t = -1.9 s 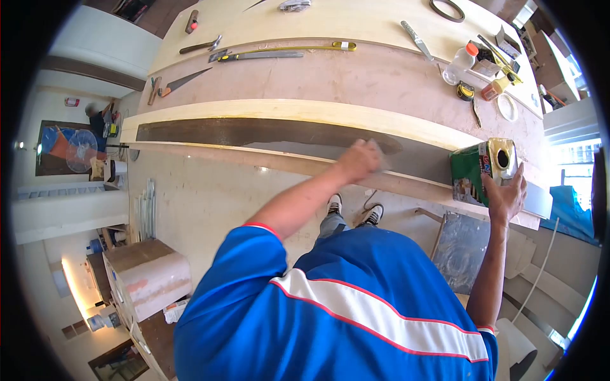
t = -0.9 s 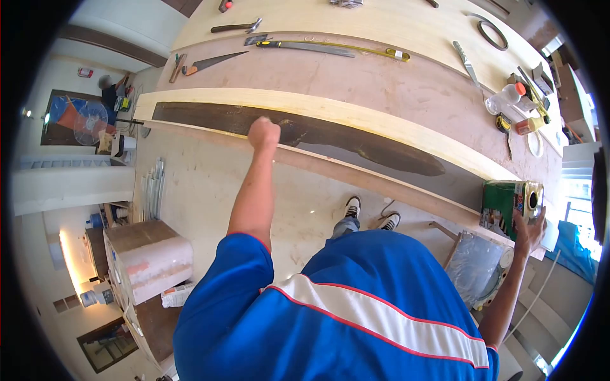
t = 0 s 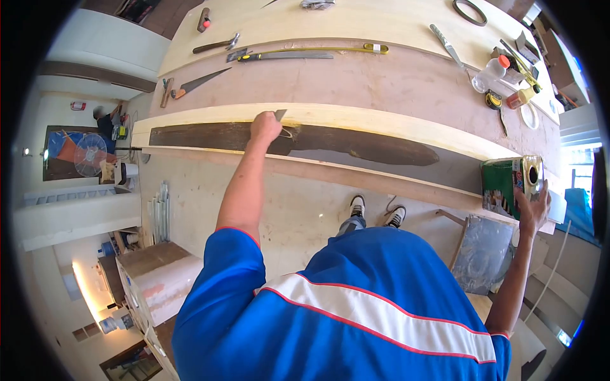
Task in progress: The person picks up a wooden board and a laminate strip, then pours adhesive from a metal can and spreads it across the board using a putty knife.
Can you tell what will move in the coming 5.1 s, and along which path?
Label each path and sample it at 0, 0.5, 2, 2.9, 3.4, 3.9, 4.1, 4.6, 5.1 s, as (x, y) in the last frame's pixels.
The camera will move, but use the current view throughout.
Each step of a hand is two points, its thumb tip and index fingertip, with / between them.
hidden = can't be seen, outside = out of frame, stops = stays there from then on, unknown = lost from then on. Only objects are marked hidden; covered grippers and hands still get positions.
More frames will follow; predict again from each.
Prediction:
flat metal putty knife: (278, 115) (289, 139) (333, 144) (436, 171) (431, 172) (408, 163) (435, 174) (389, 171) (295, 136)
left hand: (275, 120)/(275, 121) (289, 146)/(293, 145) (331, 153)/(328, 152) (428, 174)/(427, 175) (421, 172)/(421, 173) (400, 158)/(399, 159) (443, 166)/(440, 167) (386, 167)/(384, 165) (287, 139)/(289, 138)

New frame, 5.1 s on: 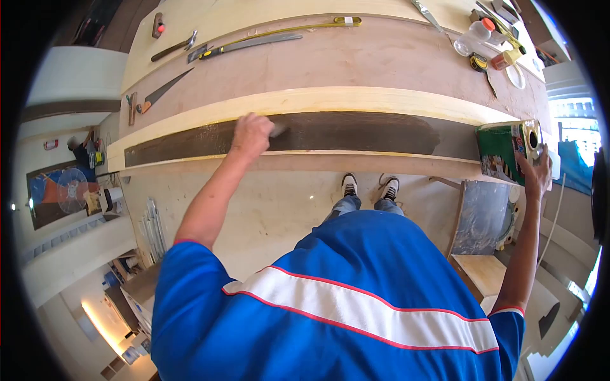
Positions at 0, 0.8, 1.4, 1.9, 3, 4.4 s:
flat metal putty knife: (274, 129) (256, 133) (306, 126) (366, 121) (121, 156) hidden
left hand: (266, 134)/(268, 132) (256, 133)/(248, 136) (276, 119)/(278, 123) (361, 131)/(360, 127) (119, 161)/(119, 159) (405, 143)/(401, 142)
right hand: (521, 155)/(547, 144) (519, 153)/(544, 143) (518, 154)/(543, 142) (550, 171)/(554, 168) (271, 165)/(290, 170) (410, 255)/(419, 248)

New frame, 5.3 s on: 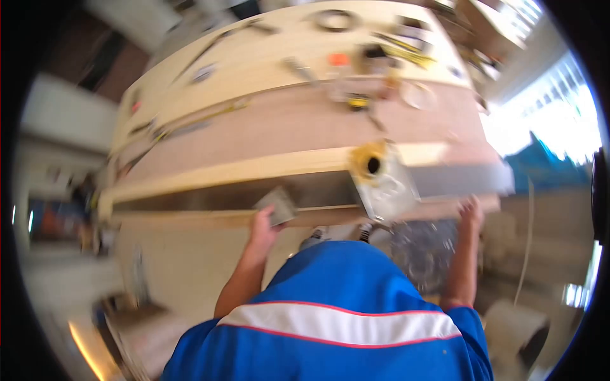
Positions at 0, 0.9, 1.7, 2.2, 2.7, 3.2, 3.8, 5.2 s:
green metal adhesive can: (382, 181) (377, 181) (301, 110) (298, 101) stops
flat metal putty knife: (277, 206) (265, 238) (248, 276) (265, 287) (267, 284) (278, 300) (269, 298) (269, 293)
long gray laminate strip: (262, 192) (262, 192) (262, 192) (262, 192) (255, 191) (237, 191) (216, 195) (230, 195)
left hand: (273, 204)/(277, 201) (259, 239)/(259, 235) (243, 275)/(243, 275) (262, 286)/(261, 285) (263, 281)/(266, 284) (275, 299)/(276, 301) (267, 297)/(268, 299) (271, 292)/(270, 293)
right hand: (474, 198)/(472, 195) (359, 205)/(397, 148) (291, 118)/(283, 68) (370, 163)/(370, 140) (412, 184)/(414, 167) (386, 173)/(391, 169) (314, 176)/(320, 170) (323, 171)/(336, 129)

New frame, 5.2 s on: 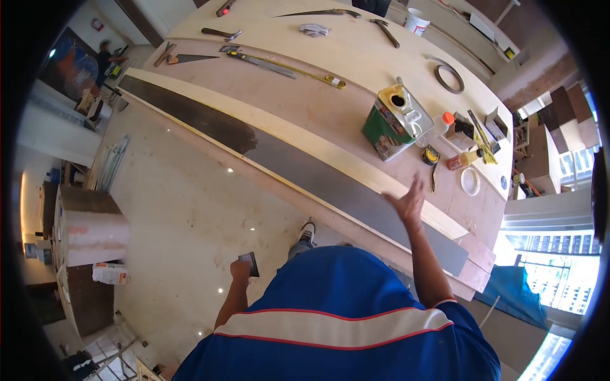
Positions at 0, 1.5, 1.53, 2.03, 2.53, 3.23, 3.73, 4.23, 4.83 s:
green metal adhesive can: (396, 122) (386, 187) (386, 190) (383, 200) (375, 198) stops
flat metal putty knife: (249, 264) (245, 215) (245, 214) (268, 189) (285, 184) (318, 177) (332, 179) (337, 183) (325, 171)
left hand: (251, 264)/(249, 264) (244, 213)/(245, 212) (245, 211)/(245, 211) (268, 187)/(269, 185) (286, 180)/(288, 179) (320, 170)/(318, 172) (334, 170)/(331, 171) (338, 173)/(336, 174) (326, 162)/(323, 164)
right hand: (385, 194)/(419, 171) (389, 199)/(415, 146) (388, 201)/(414, 148) (387, 218)/(407, 167) (379, 216)/(395, 166) stops

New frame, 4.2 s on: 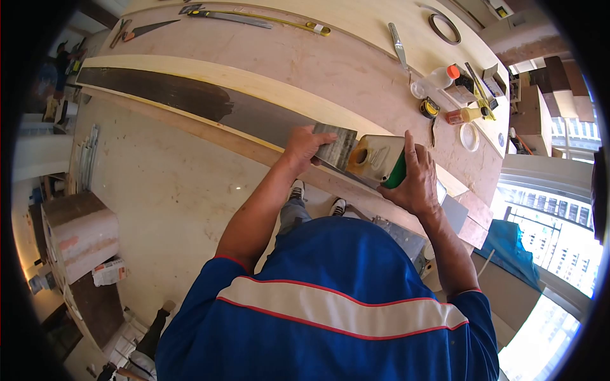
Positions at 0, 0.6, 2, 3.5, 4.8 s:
green metal adhesive can: (379, 161) (377, 160) (435, 191) (439, 207) (437, 205)
flat metal putty knife: (335, 146) (318, 133) (334, 143) (211, 105) (218, 106)
left hand: (335, 135)/(332, 135) (319, 122)/(315, 124) (339, 143)/(326, 145) (208, 93)/(208, 93) (218, 109)/(217, 109)
right hand: (388, 185)/(410, 131) (387, 182)/(407, 130) (436, 215)/(482, 181) (449, 235)/(483, 195) (449, 233)/(480, 195)

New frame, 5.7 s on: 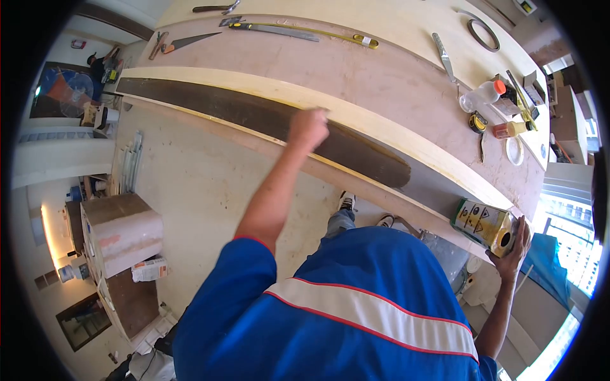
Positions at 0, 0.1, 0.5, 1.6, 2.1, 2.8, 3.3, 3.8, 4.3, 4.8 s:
green metal adhesive can: (485, 226) (486, 227) (491, 230) (524, 249) (525, 252) stops
flat metal putty knife: (322, 113) (349, 127) (354, 124) (375, 139) (472, 216) (407, 185) (475, 203) (478, 211) (481, 219) (395, 166)
left hand: (322, 122)/(323, 121) (348, 136)/(350, 135) (353, 136)/(352, 135) (377, 147)/(374, 145) (465, 220)/(464, 218) (407, 190)/(404, 190) (474, 205)/(469, 204) (466, 213)/(462, 212) (474, 213)/(474, 215) (397, 173)/(398, 171)
right hand: (493, 250)/(525, 215) (494, 251)/(525, 216) (494, 253)/(527, 220) (523, 265)/(551, 248) stops

